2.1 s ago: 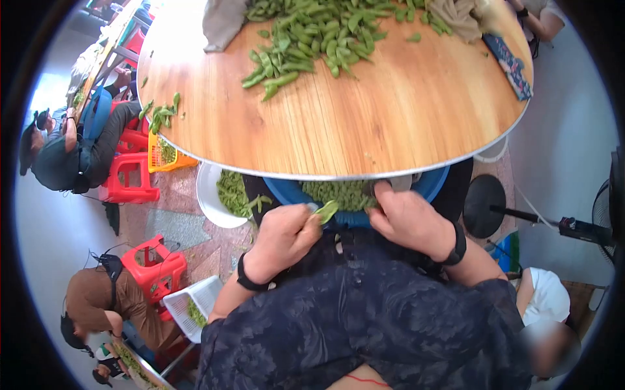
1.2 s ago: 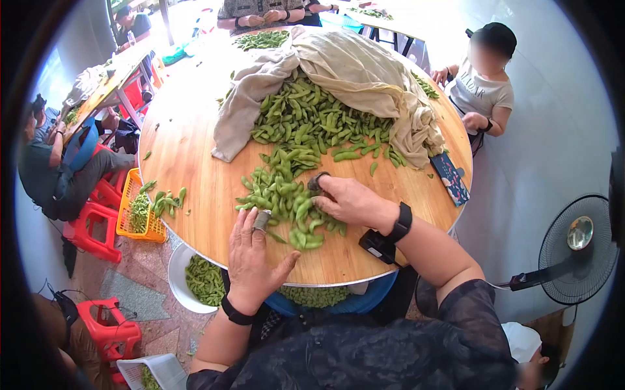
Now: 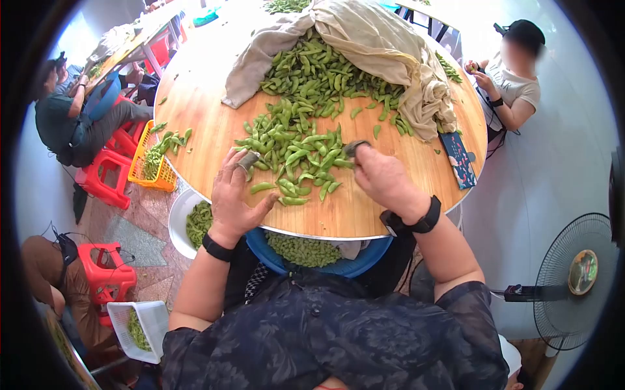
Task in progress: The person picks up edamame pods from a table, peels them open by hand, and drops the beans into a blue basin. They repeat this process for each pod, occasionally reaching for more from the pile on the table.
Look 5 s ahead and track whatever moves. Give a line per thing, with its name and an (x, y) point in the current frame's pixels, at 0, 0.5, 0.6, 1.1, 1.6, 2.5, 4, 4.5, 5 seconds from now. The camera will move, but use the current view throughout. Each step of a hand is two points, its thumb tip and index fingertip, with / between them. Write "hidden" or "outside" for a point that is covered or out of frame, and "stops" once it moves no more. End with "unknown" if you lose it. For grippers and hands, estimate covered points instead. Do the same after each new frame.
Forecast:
green edamame pod: hidden (301, 224) (301, 223) (314, 231) (316, 250) (311, 244) (312, 261) (309, 256) (305, 264)
small red-handled knife: hidden hidden hidden (348, 257) (347, 283) (330, 248) hidden hidden hidden
left hand: (278, 192)/(252, 156) (300, 231)/(317, 220) (297, 225)/(313, 216) (310, 247)/(318, 251) (310, 263)/(300, 262) (296, 239)/(302, 261) (310, 268)/(297, 271) (301, 264)/(293, 264) (297, 275)/(295, 269)
right hand: (356, 170)/(355, 155) (313, 238)/(315, 219) (310, 239)/(316, 222) (333, 241)/(324, 236) (325, 253)/(321, 253) (318, 250)/(322, 243) (326, 261)/(325, 249) (330, 258)/(329, 250) (318, 261)/(322, 253)

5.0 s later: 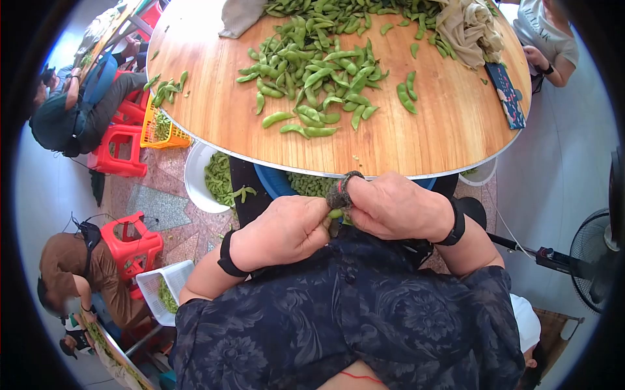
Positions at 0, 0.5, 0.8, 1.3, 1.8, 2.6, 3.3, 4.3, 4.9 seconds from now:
green edamame pod: (337, 214) (343, 228) (337, 219) (335, 216) (227, 178) hidden hidden hidden hidden
green edamame pod: (404, 98) (404, 98) (404, 98) (404, 98) (404, 98) (337, 172) (339, 190) (338, 199) (340, 200)
small red-handled knife: hidden (361, 206) (369, 207) (379, 208) hidden hidden (360, 190) (368, 221) hidden
left hand: (326, 228)/(323, 220) (325, 229)/(317, 224) (323, 215)/(332, 230) (311, 224)/(299, 225) (217, 199)/(215, 199) (341, 180)/(359, 170) (329, 199)/(329, 208) (335, 214)/(321, 202) (332, 195)/(343, 207)
right hand: (353, 210)/(358, 199) (342, 219)/(344, 209) (346, 221)/(339, 204) (362, 206)/(370, 192) (387, 179)/(386, 168) (349, 191)/(348, 169) (356, 194)/(353, 195) (348, 204)/(339, 198) (348, 208)/(354, 199)

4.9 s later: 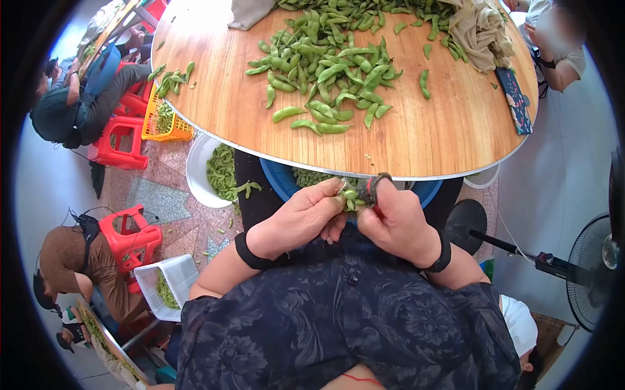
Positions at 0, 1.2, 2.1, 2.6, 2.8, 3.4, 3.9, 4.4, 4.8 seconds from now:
green edamame pod: (351, 199) (365, 208) (340, 197) hidden hidden hidden hidden hidden hidden
green edamame pod: (424, 84) (424, 84) (365, 152) (316, 208) (340, 200) (347, 193) (345, 215) (341, 199) (347, 207)
small red-handled knife: hidden hidden hidden hidden hidden hidden (381, 240) (377, 221) (374, 208)
left hand: (343, 194)/(354, 206) (366, 213)/(361, 212) (323, 194)/(340, 182) (280, 201)/(293, 187) (334, 212)/(343, 231) (346, 203)/(328, 206) (334, 215)/(332, 239) (336, 209)/(336, 222) (341, 221)/(327, 222)
right hand: (359, 207)/(366, 199) (379, 215)/(386, 199) (426, 85)/(432, 73) (358, 214)/(345, 199) (363, 215)/(358, 196) (357, 199)/(361, 185) (358, 209)/(345, 212) (366, 209)/(361, 202) (365, 215)/(368, 202)

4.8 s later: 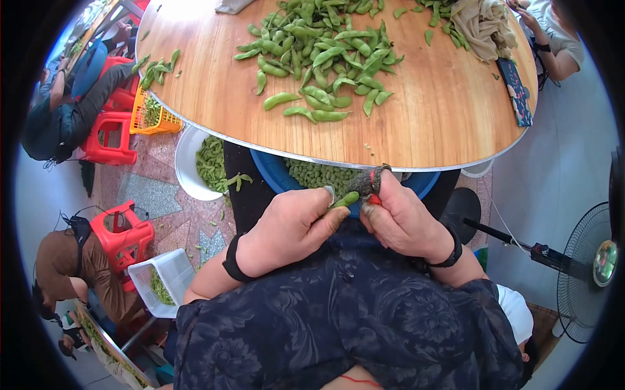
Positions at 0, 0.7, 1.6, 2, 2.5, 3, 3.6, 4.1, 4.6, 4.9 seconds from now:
green edamame pod: (346, 201) (344, 195) (350, 202) (356, 198) (357, 201) (361, 191) (351, 184) (348, 193) (364, 202) (356, 198)
small red-handled knife: (375, 202) (381, 225) (369, 207) (380, 223) (394, 243) hidden hidden hidden hidden hidden
left hand: (340, 216)/(324, 217) (334, 196)/(335, 224) (348, 217)/(324, 216) (353, 216)/(330, 215) (349, 220)/(334, 223) (353, 212)/(337, 201) (343, 186)/(356, 179) (338, 186)/(361, 188) (364, 215)/(350, 188) (356, 199)/(352, 199)
right hand: (366, 210)/(368, 195) (362, 199)/(346, 197) (362, 216)/(363, 202) (362, 211)/(361, 196) (360, 206)/(348, 203) (368, 193)/(364, 192) (355, 203)/(363, 193) (354, 211)/(360, 194) (383, 211)/(391, 200) (375, 213)/(386, 203)

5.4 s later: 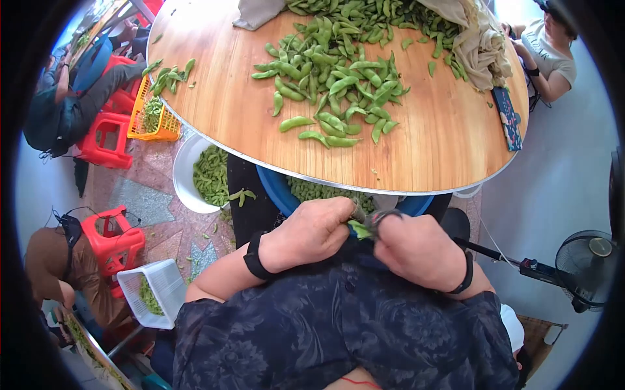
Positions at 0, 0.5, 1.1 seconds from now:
green edamame pod: (342, 141) (336, 142) (346, 178)
left hand: (340, 224)/(347, 218) (330, 231)/(339, 217) (335, 192)/(347, 206)
right hand: (382, 244)/(385, 234) (353, 147)/(350, 134) (358, 186)/(364, 160)

